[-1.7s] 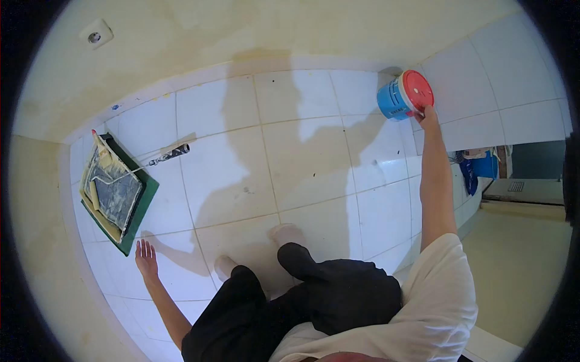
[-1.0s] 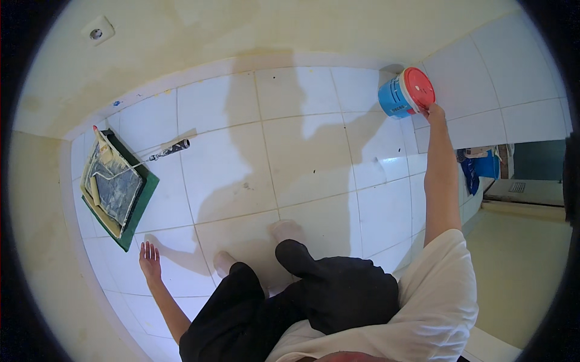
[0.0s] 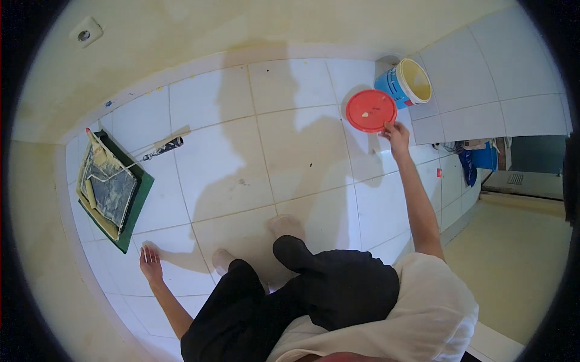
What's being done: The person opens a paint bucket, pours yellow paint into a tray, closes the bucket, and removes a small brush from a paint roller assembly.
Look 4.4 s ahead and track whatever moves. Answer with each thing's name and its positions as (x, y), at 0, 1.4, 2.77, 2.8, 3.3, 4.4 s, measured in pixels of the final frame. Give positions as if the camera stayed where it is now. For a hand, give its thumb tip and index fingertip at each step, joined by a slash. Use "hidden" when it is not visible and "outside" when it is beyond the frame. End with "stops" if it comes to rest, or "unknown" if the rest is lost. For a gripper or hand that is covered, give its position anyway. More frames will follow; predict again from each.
blue paint bucket: (402, 84) (398, 103) (98, 267) (95, 267) (102, 261) (74, 270)
red bucket lid: (371, 110) (320, 262) stops
paint tray with small brush: (108, 186) (110, 202) (107, 192) (107, 191) (108, 197) (108, 197)
green mat: (133, 208) (132, 239) (98, 228) stops
left hand: (141, 252)/(143, 246) (142, 212)/(140, 211) (127, 212)/(126, 208) (127, 211)/(127, 208) (128, 260)/(112, 232) (114, 286)/(103, 252)
right hand: (386, 122)/(387, 123) (419, 102)/(410, 103) (145, 269)/(148, 269) (140, 268)/(144, 269) (149, 251)/(147, 237) (110, 286)/(109, 250)

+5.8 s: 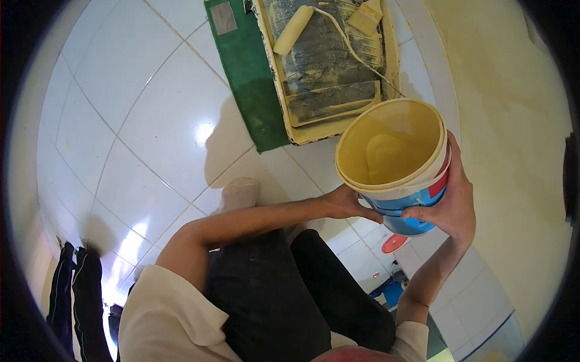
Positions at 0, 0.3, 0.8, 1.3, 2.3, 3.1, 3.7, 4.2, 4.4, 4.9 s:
blue paint bucket: (395, 165) (390, 161) (391, 160) (390, 153) (403, 150) (429, 170) (414, 171) (386, 183) (393, 186) (395, 183)
left hand: (378, 224)/(384, 181) (376, 221)/(380, 177) (378, 217)/(381, 176) (378, 212)/(378, 163) (389, 210)/(389, 160) (407, 224)/(404, 163) (393, 235)/(385, 166) (371, 249)/(339, 166) (374, 251)/(342, 170) (368, 252)/(337, 171)
right hand: (400, 216)/(444, 129) (396, 212)/(440, 124) (398, 202)/(439, 121) unknown

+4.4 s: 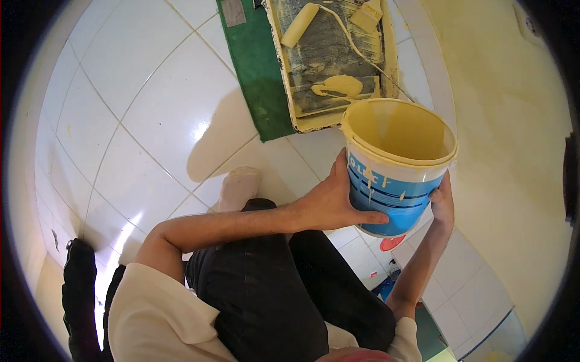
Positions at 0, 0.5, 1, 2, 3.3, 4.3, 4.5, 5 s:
blue paint bucket: (397, 167) (398, 166) (396, 165) (406, 184) (422, 202) stops
red bucket lid: (392, 242) (392, 242) (392, 242) (392, 242) (403, 219) (441, 245) (452, 236) (448, 231)
left hand: (385, 222)/(350, 147) (378, 226)/(346, 146) (375, 224)/(352, 144) (378, 245)/(395, 175) (425, 196)/(443, 190) (415, 202)/(426, 199) (416, 199)/(426, 197) (425, 198)/(433, 195)
right hand: (434, 197)/(433, 151) (445, 176)/(432, 157) (430, 174)/(419, 159) (423, 194)/(416, 176) (401, 232)/(396, 235) (436, 259)/(436, 254) (451, 247)/(449, 243) (449, 239)/(448, 238)

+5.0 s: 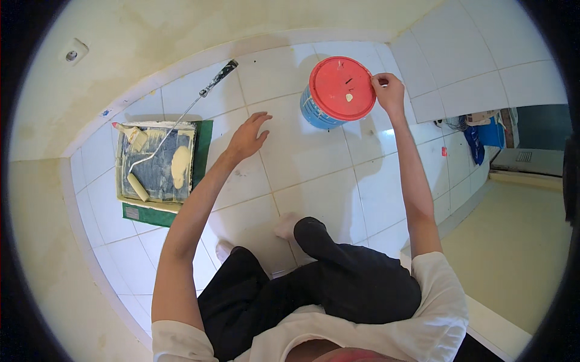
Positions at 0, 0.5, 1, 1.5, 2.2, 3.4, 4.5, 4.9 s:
blue paint bucket: (328, 103) (328, 103) (328, 103) (330, 85) (374, 76) (76, 158) stops
red bucket lid: (343, 88) (344, 89) (344, 76) (344, 63) (393, 60) (349, 83) stops
paint tray with small brush: (156, 165) (156, 165) (156, 165) (156, 165) (156, 165) (158, 179) (153, 170) (145, 171)
long-handled paint roller: (172, 129) (172, 129) (172, 129) (172, 129) (172, 129) (185, 140) (192, 165) (185, 159)
left hand: (267, 133)/(270, 117) (332, 89)/(332, 67) (343, 86)/(338, 62) (278, 109)/(288, 89) (185, 284)/(185, 274) (134, 210)/(144, 209) (131, 202)/(137, 196) (128, 200)/(132, 196)
right hand: (373, 77)/(375, 77) (373, 80)/(374, 71) (358, 71)/(357, 54) (318, 84)/(324, 58) (384, 44)/(385, 39) (215, 111)/(207, 103) (221, 151)/(221, 145) (220, 132)/(222, 127)

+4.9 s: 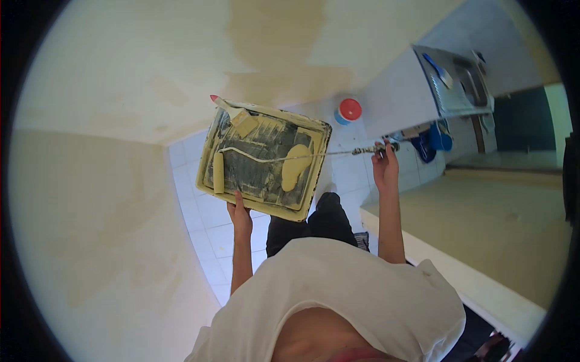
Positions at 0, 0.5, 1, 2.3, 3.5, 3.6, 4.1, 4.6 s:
paint tray with small brush: (265, 160) (266, 165) (265, 163) (253, 163) (247, 162) (245, 162) (252, 172) (254, 172)
long-handled paint roller: (295, 157) (289, 154) (288, 149) (279, 156) (267, 157) (265, 157) (267, 169) (273, 165)
purple faucet handle: hidden hidden hidden (249, 74) (271, 107) (265, 108) (268, 122) (277, 110)
left hand: (236, 191)/(238, 186) (238, 197)/(240, 191) (237, 191)/(241, 191) (225, 197)/(227, 192) (218, 205)/(215, 195) (216, 204)/(213, 194) (230, 221)/(226, 208) unknown
right hand: (389, 146)/(385, 140) (381, 154)/(374, 145) (374, 145)/(363, 139) (315, 97)/(324, 82) (260, 122)/(264, 102) (254, 124)/(262, 106) (253, 150)/(262, 143) (257, 138)/(262, 122)

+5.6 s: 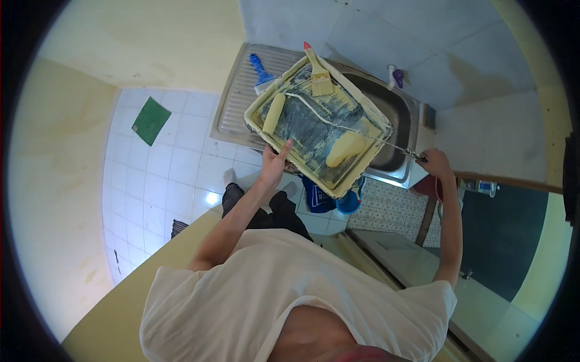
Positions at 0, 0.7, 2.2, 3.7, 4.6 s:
paint tray with small brush: (319, 126) (331, 133) (334, 124) (359, 179) (359, 179)
long-handled paint roller: (343, 128) (350, 136) (456, 130) (385, 183) (378, 164)
left hand: (288, 140)/(287, 140) (299, 145)/(296, 146) (298, 138)/(303, 151) (387, 185)/(383, 152) (373, 151)/(371, 146)
right hand: (419, 163)/(424, 159) (436, 171)/(431, 163) (538, 182)/(538, 178) (390, 180)/(392, 178) (400, 169)/(398, 173)

